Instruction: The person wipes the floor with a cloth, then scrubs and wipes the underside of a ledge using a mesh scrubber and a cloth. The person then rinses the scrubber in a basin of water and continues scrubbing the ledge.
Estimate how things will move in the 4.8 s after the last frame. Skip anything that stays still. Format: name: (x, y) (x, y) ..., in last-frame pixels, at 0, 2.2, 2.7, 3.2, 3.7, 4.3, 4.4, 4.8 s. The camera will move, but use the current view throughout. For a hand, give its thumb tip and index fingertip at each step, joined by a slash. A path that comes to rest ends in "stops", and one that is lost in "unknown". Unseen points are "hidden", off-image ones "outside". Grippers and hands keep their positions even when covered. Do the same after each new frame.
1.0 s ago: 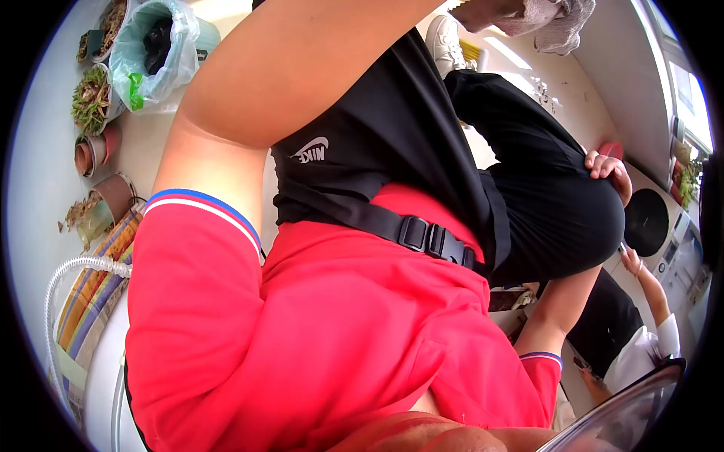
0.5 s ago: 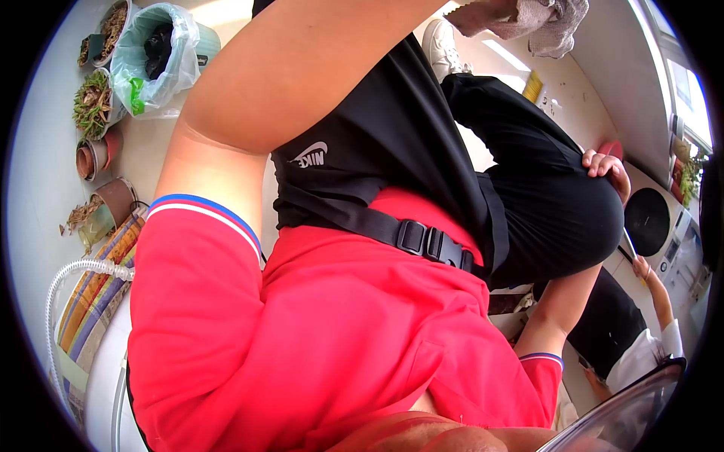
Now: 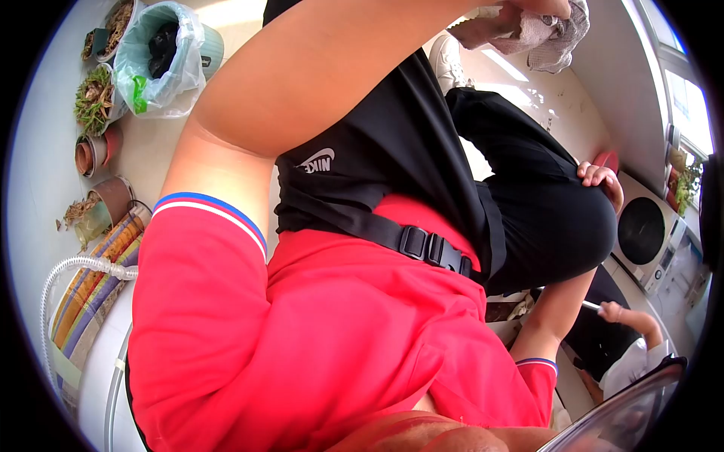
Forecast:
grey-white cleaning cloth: (541, 32) hidden (283, 8) (440, 57) outside outside (475, 30) outside

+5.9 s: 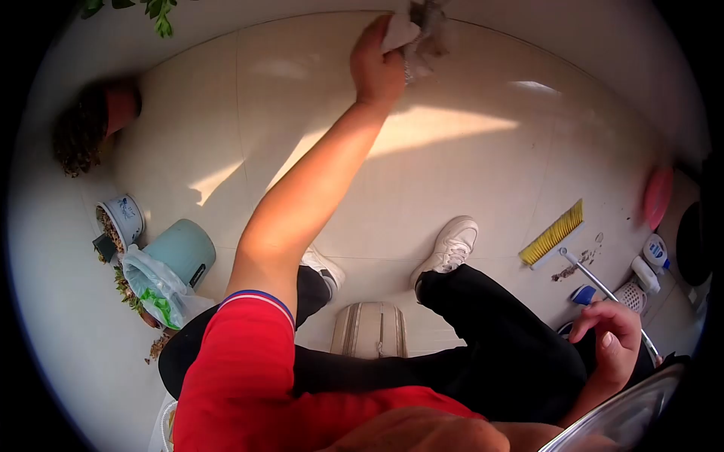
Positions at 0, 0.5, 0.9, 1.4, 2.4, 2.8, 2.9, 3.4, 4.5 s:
grey-white cleaning cloth: (419, 36) (316, 33) (360, 35) (367, 37) (368, 49) (371, 52) (370, 49) (370, 50) (349, 61)
left hand: (387, 45)/(390, 20) (324, 39)/(307, 29) (368, 40)/(355, 14) (370, 39)/(361, 14) (369, 41)/(355, 13) (372, 40)/(353, 14) (372, 38)/(352, 12) (369, 43)/(356, 14) (361, 30)/(343, 20)
right hand: (606, 338)/(586, 309) (607, 319)/(585, 295) (611, 310)/(587, 289) (610, 322)/(588, 298) (607, 300)/(583, 282) stops

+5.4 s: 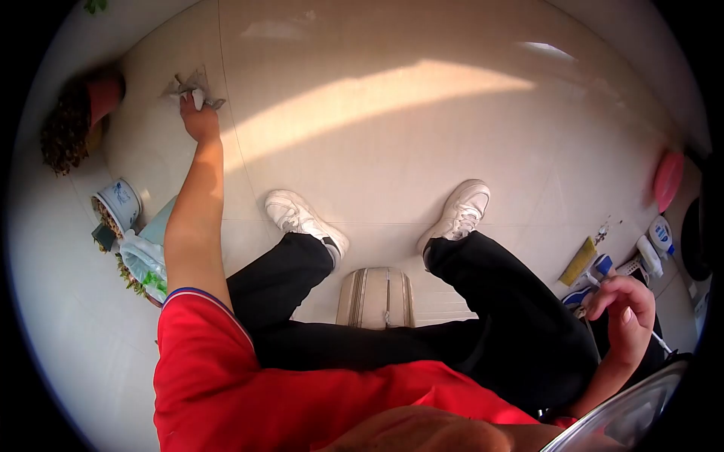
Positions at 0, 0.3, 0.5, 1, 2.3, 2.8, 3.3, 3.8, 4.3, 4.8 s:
grey-white cleaning cloth: (193, 90) (371, 48) (493, 153) (240, 109) (162, 122) (358, 191) (166, 159) (286, 30) (198, 148) (165, 95)
left hand: (201, 100)/(189, 88) (389, 86)/(391, 64) (492, 171)/(498, 166) (230, 105)/(238, 75) (178, 123)/(161, 131) (337, 183)/(355, 175) (168, 160)/(164, 162) (289, 46)/(282, 25) (198, 162)/(187, 154) (172, 100)/(164, 102)
right hand: (627, 313)/(605, 285) (626, 324)/(607, 286) (618, 349)/(603, 302) (589, 430)/(595, 379) (617, 289)/(608, 271) (604, 307)/(596, 290) (605, 306)/(597, 286) (615, 286)/(606, 269) (609, 313)/(604, 286) (608, 294)/(599, 277)

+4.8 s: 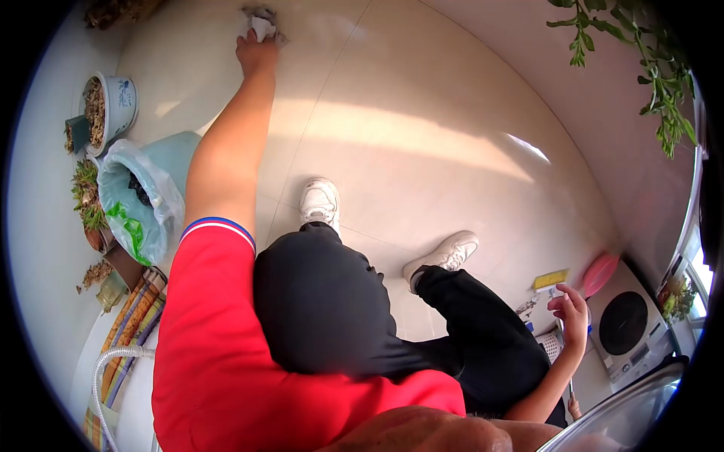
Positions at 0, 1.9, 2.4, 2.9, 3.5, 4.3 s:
grey-white cleaning cloth: (261, 25) (525, 31) (300, 174) (215, 291) (263, 157) (355, 109)
left hand: (268, 35)/(252, 30) outside (302, 170)/(295, 161) (214, 290)/(208, 290) (275, 183)/(261, 170) (356, 139)/(353, 124)
right hand: (565, 295)/(558, 287) (586, 308)/(574, 282) (583, 319)/(576, 292) (568, 289)/(560, 278) (544, 298)/(540, 288) (552, 304)/(547, 297)

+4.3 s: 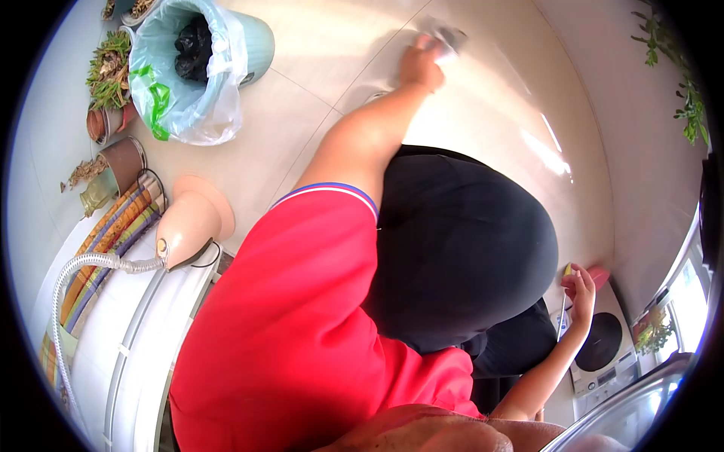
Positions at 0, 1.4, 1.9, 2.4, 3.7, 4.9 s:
grey-white cleaning cloth: (445, 42) (354, 73) (278, 137) (474, 80) (275, 228) (222, 111)
left hand: (437, 68)/(438, 54) (346, 81)/(336, 65) (305, 136)/(290, 134) (456, 82)/(449, 66) (276, 217)/(270, 221) (177, 101)/(204, 89)
right hand: (578, 271)/(572, 265) (587, 279)/(583, 267) (576, 290)/(571, 281) (567, 290)/(562, 281) (567, 285)/(562, 278) (576, 285)/(571, 276)

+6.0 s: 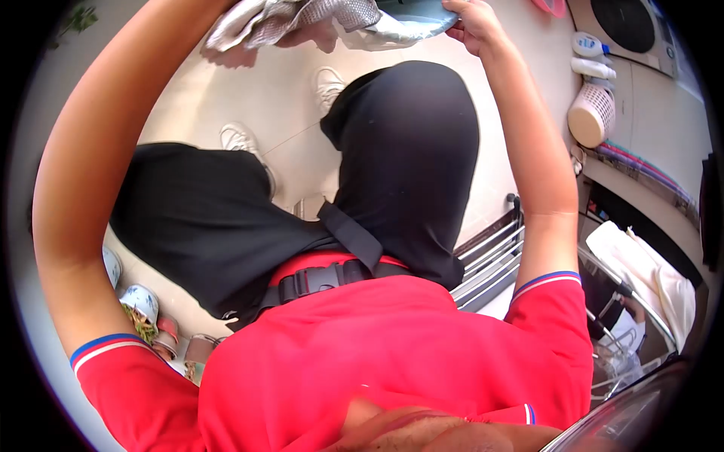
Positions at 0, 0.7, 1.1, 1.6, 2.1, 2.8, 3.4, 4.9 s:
grey-white cleaning cloth: hidden (224, 16) (222, 21) (213, 40) (199, 57) (234, 78) (280, 29) (246, 129)
light blue trash bin with plastic liner: hidden (516, 189) (510, 210) (518, 208) (518, 208) (518, 208) (518, 208) hidden

